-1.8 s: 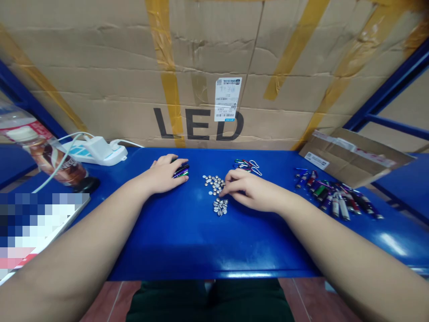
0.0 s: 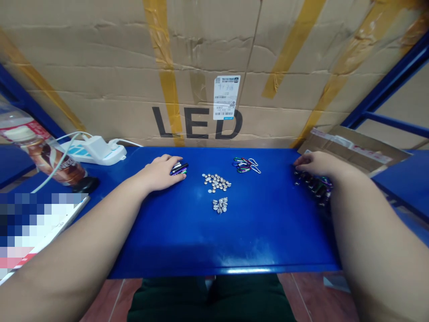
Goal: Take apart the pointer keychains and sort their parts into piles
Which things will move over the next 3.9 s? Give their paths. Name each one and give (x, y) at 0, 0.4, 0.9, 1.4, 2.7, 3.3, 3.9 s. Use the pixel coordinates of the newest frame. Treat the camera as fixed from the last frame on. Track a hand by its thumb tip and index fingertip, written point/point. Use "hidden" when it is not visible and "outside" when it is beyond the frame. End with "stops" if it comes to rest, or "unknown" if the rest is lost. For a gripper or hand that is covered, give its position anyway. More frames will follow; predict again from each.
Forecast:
blue pointer barrel: hidden hidden hidden (285, 165) (247, 167) (215, 174) (207, 173)
blue carabiner clip: hidden hidden hidden (291, 146) (260, 161) (238, 166) (229, 170)
left hand: (186, 174)/(182, 158) (186, 173)/(182, 158) (186, 173)/(182, 158) (186, 173)/(182, 158) (186, 173)/(183, 158) (223, 181)/(222, 162) (221, 175)/(222, 172)
right hand: (298, 167)/(295, 167) (292, 169)/(288, 168) (294, 168)/(296, 168) (286, 149)/(285, 150) (255, 160)/(257, 157) (227, 173)/(230, 168) (228, 176)/(227, 175)

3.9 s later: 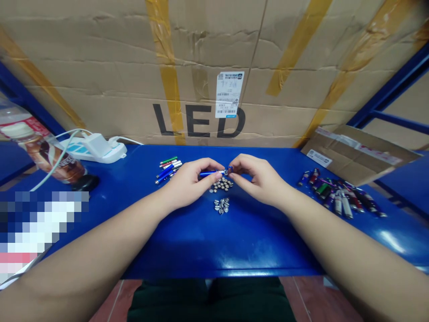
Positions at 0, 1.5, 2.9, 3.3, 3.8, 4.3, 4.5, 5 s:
blue carabiner clip: (231, 170) hidden (234, 175) (233, 176) (234, 173) (236, 175) (236, 172) (247, 170)
left hand: (223, 175)/(225, 172) (220, 175)/(225, 174) (220, 176)/(221, 175) (220, 173)/(219, 177) (219, 174)/(220, 174) (219, 170)/(214, 181) (218, 172)/(217, 177) (218, 178)/(220, 175)
right hand: (231, 176)/(229, 174) (226, 180)/(230, 184) (227, 179)/(232, 179) (228, 180)/(230, 178) (225, 179)/(227, 175) (227, 178)/(228, 178) (229, 177)/(229, 176) (243, 178)/(241, 172)

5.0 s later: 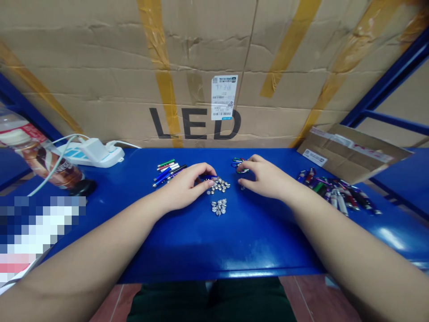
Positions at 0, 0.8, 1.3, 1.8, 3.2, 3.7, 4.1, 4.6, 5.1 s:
blue carabiner clip: (243, 171) (244, 175) (242, 177) (236, 180) (230, 175) (222, 176) (224, 176) stops
left hand: (214, 180)/(216, 177) (202, 179)/(210, 178) (203, 179)/(204, 174) (205, 177)/(204, 172) (204, 182)/(205, 180) (223, 187)/(219, 183) (223, 186)/(212, 187) (224, 189)/(216, 182) (224, 187)/(215, 182)
right hand: (240, 179)/(237, 173) (243, 179)/(240, 176) (244, 181)/(242, 177) (231, 184)/(230, 183) (226, 181)/(228, 174) (221, 177)/(229, 179) (222, 174)/(230, 179) (222, 178)/(235, 177) (221, 181)/(230, 173)

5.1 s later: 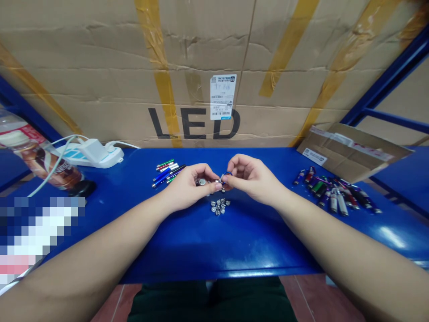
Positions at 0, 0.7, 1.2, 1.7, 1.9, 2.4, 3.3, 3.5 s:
blue carabiner clip: (225, 176) (221, 177) (221, 178) (222, 175) (220, 176) (240, 187) hidden hidden
left hand: (224, 187)/(215, 182) (219, 180)/(216, 173) (221, 180)/(216, 179) (223, 184)/(215, 178) (226, 191)/(215, 182) (217, 184)/(211, 177) (217, 187)/(215, 181) (220, 190)/(215, 183)
right hand: (220, 181)/(230, 173) (218, 183)/(220, 174) (222, 185)/(222, 183) (223, 177)/(227, 177) (218, 178)/(224, 178) (235, 184)/(238, 184) (223, 178)/(222, 176) (215, 186)/(219, 183)

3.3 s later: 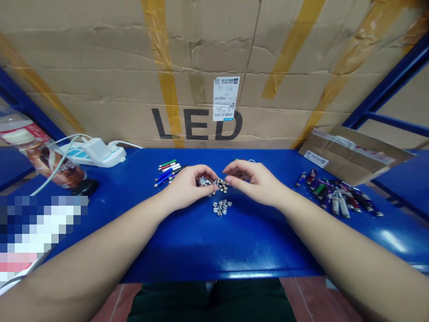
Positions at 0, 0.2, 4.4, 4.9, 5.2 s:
blue pointer barrel: (202, 182) (205, 184) (183, 185) (183, 185) hidden
blue pointer barrel: (302, 179) (302, 179) (295, 183) (286, 167) (254, 183)
blue carabiner clip: hidden hidden hidden (284, 153) (258, 163)
left hand: (220, 188)/(217, 181) (222, 191)/(218, 183) (217, 256)/(222, 267) (183, 119)/(175, 125) (223, 135)/(220, 133)
right hand: (226, 179)/(224, 177) (218, 187)/(221, 184) (292, 174)/(290, 170) (283, 159)/(275, 153) (259, 164)/(257, 155)

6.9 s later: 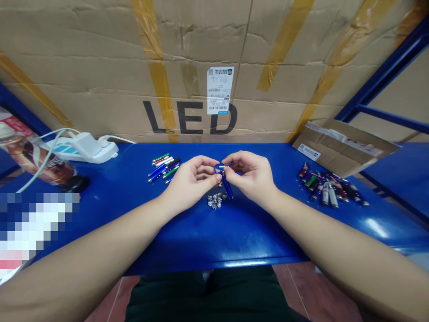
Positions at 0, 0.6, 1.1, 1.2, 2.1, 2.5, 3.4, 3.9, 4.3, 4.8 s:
blue pointer barrel: (227, 187) (210, 180) (198, 171) (199, 171) (203, 176) (213, 173) (203, 171) (202, 172) (197, 167) (202, 167)
blue carabiner clip: (221, 168) (240, 151) (256, 164) (255, 165) hidden hidden hidden hidden hidden hidden
left hand: (227, 179)/(219, 166) (214, 166)/(213, 161) (208, 167)/(205, 161) (208, 168)/(205, 161) (217, 179)/(217, 173) (217, 177)/(219, 173) (216, 176)/(212, 168) (211, 158)/(203, 179) (213, 171)/(205, 170) (201, 167)/(202, 163)
right hand: (222, 169)/(223, 165) (240, 151)/(241, 145) (259, 167)/(256, 161) (258, 168)/(255, 163) (219, 175)/(223, 181) (218, 172)/(225, 180) (220, 171)/(222, 180) (216, 173)/(217, 179) (218, 175)/(218, 179) (232, 177)/(237, 179)

